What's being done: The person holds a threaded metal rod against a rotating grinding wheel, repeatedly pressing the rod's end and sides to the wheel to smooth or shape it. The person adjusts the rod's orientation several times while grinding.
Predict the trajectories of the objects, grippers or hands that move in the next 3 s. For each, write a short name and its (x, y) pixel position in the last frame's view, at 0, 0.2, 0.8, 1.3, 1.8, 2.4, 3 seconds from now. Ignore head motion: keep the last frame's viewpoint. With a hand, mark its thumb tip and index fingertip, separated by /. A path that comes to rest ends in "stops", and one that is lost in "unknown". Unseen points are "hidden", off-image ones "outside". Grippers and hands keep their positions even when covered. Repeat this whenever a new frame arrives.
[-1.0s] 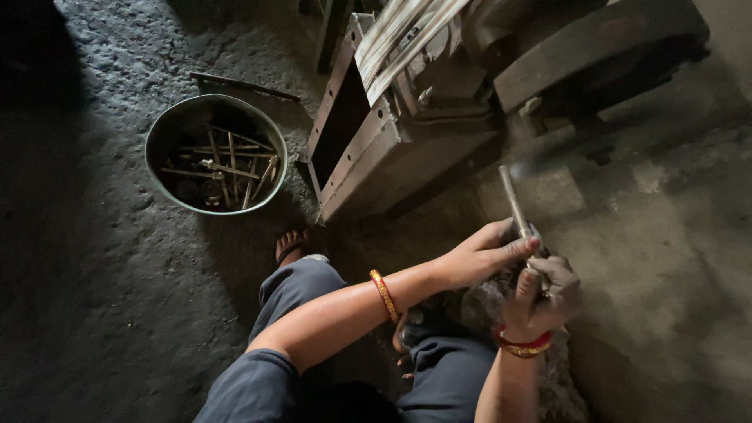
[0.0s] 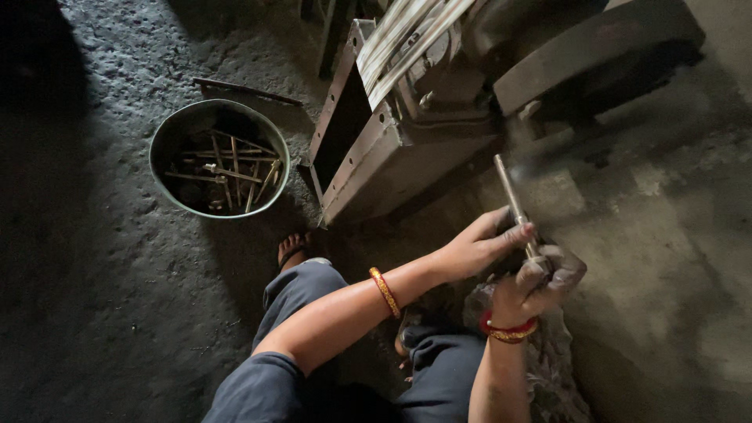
threaded metal rod: (517, 209) (520, 218) (517, 222) (516, 209) (513, 194) (517, 213) (518, 195)
left hand: (527, 229)/(530, 237) (533, 241)/(532, 248) (527, 241)/(532, 246) (525, 227)/(531, 231) (525, 211)/(529, 219) (528, 236)/(534, 238) (530, 218)/(528, 222)
right hand: (537, 266)/(542, 253) (538, 278)/(544, 268) (522, 274)/(535, 265) (534, 259)/(539, 249) (532, 245)/(535, 235) (543, 271)/(543, 259) (521, 237)/(539, 236)

